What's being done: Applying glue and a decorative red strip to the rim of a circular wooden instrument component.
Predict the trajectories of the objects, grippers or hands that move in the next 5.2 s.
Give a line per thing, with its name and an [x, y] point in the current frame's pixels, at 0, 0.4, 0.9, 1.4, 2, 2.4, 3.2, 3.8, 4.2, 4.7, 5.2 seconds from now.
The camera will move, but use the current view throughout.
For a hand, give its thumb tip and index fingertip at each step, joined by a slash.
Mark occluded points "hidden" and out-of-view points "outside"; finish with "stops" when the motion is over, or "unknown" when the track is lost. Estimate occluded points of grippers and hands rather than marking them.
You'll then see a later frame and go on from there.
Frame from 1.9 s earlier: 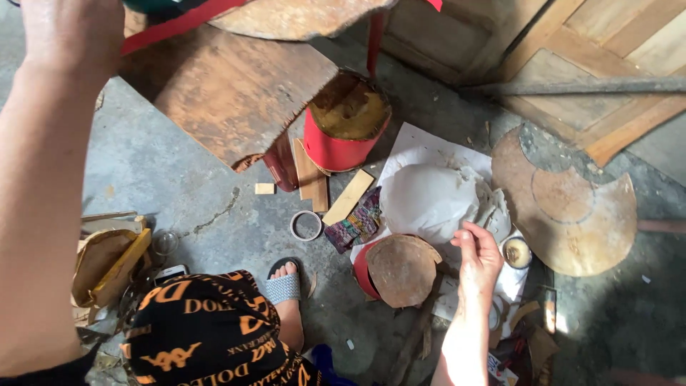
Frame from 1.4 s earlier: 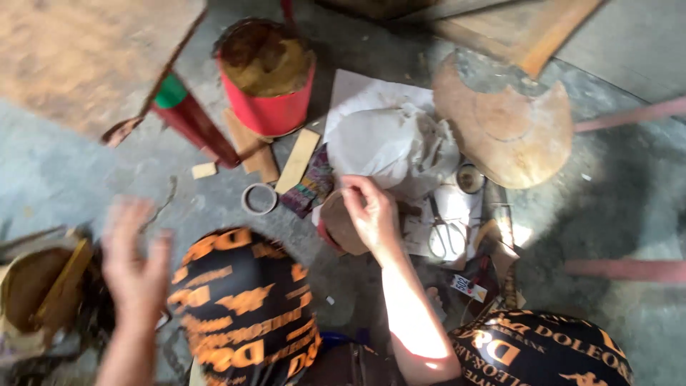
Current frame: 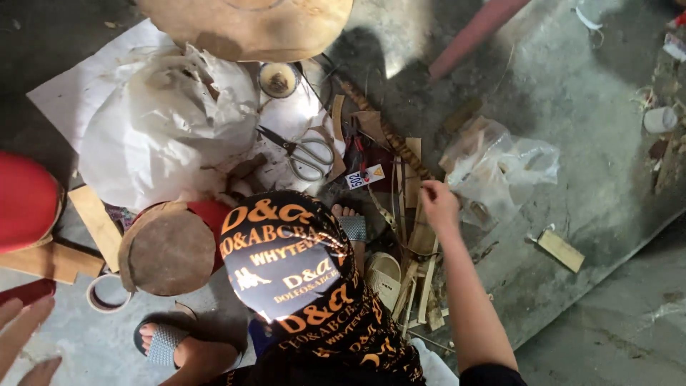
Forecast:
white 502 glue box: [366, 176] [374, 200] [312, 161] outside [18, 307] [62, 302] [23, 237] outside outside outside [68, 284]
small white glue bottle: hidden hidden hidden hidden hidden hidden hidden hidden hidden [98, 226] [98, 254]
left hand: [75, 350]/[71, 298] [119, 278]/[122, 233] [169, 265]/[152, 187] [37, 262]/[60, 196] [42, 269]/[92, 178] [58, 232]/[115, 198] outside outside outside outside [41, 287]/[27, 276]
right hand: [423, 190]/[423, 183] [388, 198]/[385, 188] [322, 194]/[314, 168] [98, 217]/[47, 204] [134, 211]/[93, 196] [129, 216]/[107, 219] [136, 208]/[117, 192] [122, 240]/[101, 222] [117, 252]/[97, 232] [143, 213]/[131, 208] [129, 219]/[117, 216]

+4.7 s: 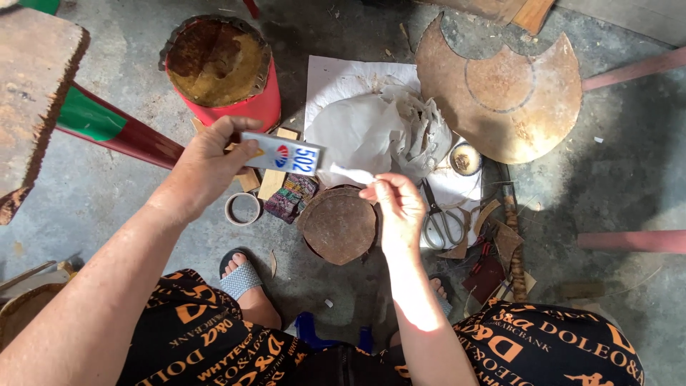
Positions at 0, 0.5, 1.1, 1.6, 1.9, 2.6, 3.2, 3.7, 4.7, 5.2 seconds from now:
white 502 glue box: [281, 154] [244, 186] [212, 199] stops
small white glue bottle: [349, 175] [358, 196] [357, 224] [365, 219] [375, 216] [360, 195] [400, 184] [377, 191] [389, 188] [371, 188]
small round brown drum skin: [338, 225] [338, 225] [338, 225] [338, 225] [338, 225] [338, 225] [338, 225] [341, 226] [271, 208] [316, 271]
left hand: [258, 146]/[262, 129] [231, 176]/[228, 164] [366, 240]/[367, 214] [372, 228]/[364, 212] [381, 224]/[375, 207] [363, 204]/[358, 183] [328, 198]/[326, 170] [322, 211]/[319, 187] [249, 195]/[251, 191] [312, 233]/[321, 216]
right hand: [380, 185]/[378, 178] [394, 189]/[388, 182] [383, 219]/[384, 195] [363, 224]/[368, 208] [370, 219]/[374, 205] [390, 212]/[388, 196] [413, 191]/[411, 190] [389, 194]/[390, 196] [398, 191]/[402, 187] [379, 191]/[381, 184]

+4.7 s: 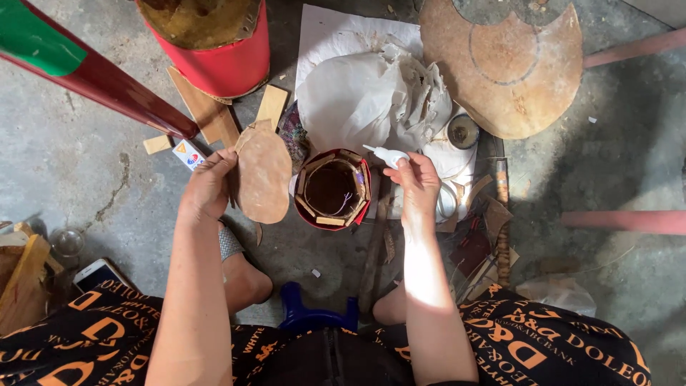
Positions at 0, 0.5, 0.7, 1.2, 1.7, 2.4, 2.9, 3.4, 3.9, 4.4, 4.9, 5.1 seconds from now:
small white glue bottle: [390, 157] [370, 156] [366, 154] [371, 157] [357, 153] [375, 159] [403, 162] [382, 184] [369, 193] stops
small round brown drum skin: [262, 173] [287, 238] [285, 237] [294, 232] [293, 233] [302, 231] [326, 193] [341, 183] [336, 185] [333, 185] stops
left hand: [236, 158]/[239, 154] [307, 201]/[317, 183] [311, 201]/[319, 182] [310, 199]/[317, 177] [309, 199]/[317, 178] [311, 197]/[317, 176] [320, 166]/[325, 159] [327, 158]/[328, 152] [325, 160]/[326, 153] [340, 182]/[347, 162] [347, 191]/[350, 158] [346, 191]/[353, 157]
right hand: [400, 160]/[404, 156] [379, 159]/[382, 151] [373, 157]/[375, 149] [375, 157]/[377, 152] [362, 154]/[364, 149] [380, 160]/[382, 154] [413, 161]/[411, 156] [383, 159]/[381, 150] [370, 169]/[371, 162] stops

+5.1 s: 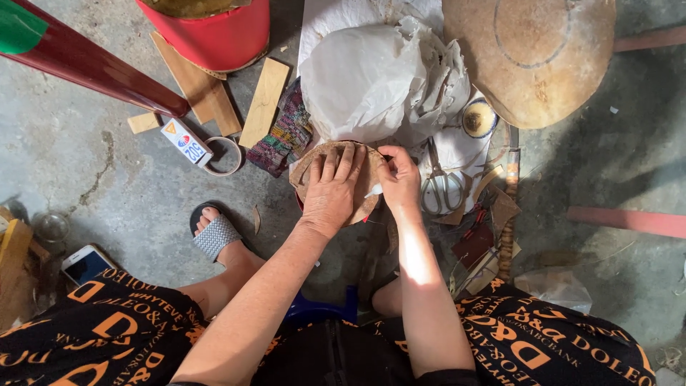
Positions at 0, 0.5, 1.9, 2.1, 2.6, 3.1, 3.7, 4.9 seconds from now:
small white glue bottle: [375, 190] [382, 192] [389, 187] [392, 188] [393, 188] [392, 185] [400, 191] [388, 194]
left hand: [353, 185]/[363, 149] [353, 179]/[363, 148] [350, 185]/[362, 153] [350, 186]/[362, 154] [361, 187]/[367, 152] [365, 189]/[367, 153] [282, 155]/[276, 133] [295, 176]/[295, 168]
right hand: [380, 164]/[379, 155] [390, 168]/[385, 152] [396, 160]/[393, 149] [399, 161]/[397, 150] [401, 163]/[398, 152] [399, 160]/[397, 150] [404, 164]/[400, 155] [388, 166]/[390, 159]

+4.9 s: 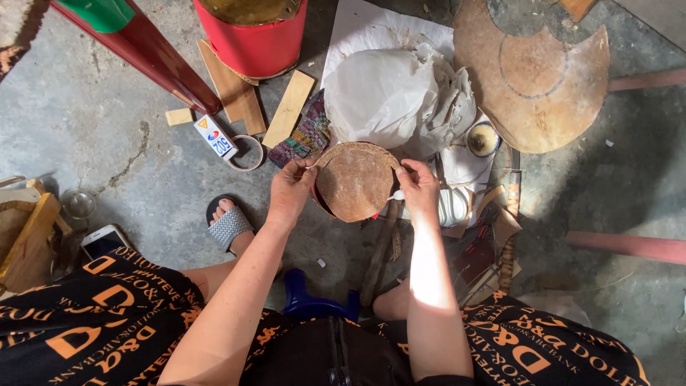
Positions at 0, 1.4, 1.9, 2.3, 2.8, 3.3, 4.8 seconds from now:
small white glue bottle: [398, 195] [376, 189] [375, 188] [422, 180] [397, 218] [369, 230] [312, 204]
left hand: [314, 170]/[314, 164] [316, 176]/[314, 167] [319, 177]/[316, 167] [315, 174]/[314, 163] [308, 169]/[305, 152] [301, 185]/[302, 175] [309, 218]/[312, 209]
right hand: [399, 169]/[401, 164] [379, 160]/[381, 153] [378, 159]/[380, 155] [427, 155]/[423, 155] [400, 204]/[401, 203] [364, 219]/[367, 216] [318, 213]/[322, 206]

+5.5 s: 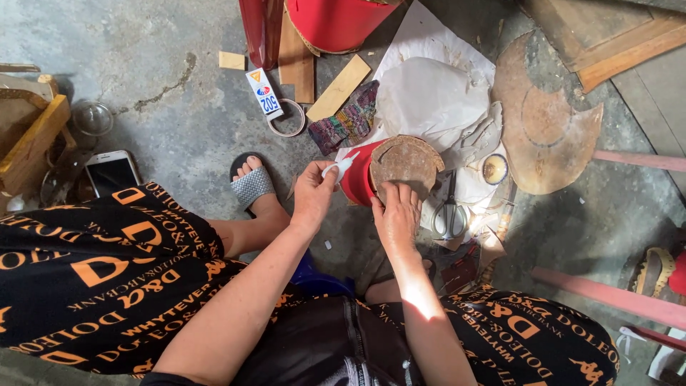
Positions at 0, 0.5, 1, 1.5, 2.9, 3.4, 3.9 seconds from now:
small white glue bottle: [340, 167] [345, 172] [350, 174] [354, 172] [366, 173] stops
left hand: [336, 168]/[338, 167] [344, 176]/[342, 173] [350, 177]/[347, 172] [353, 177]/[351, 170] [362, 179]/[361, 177] stops

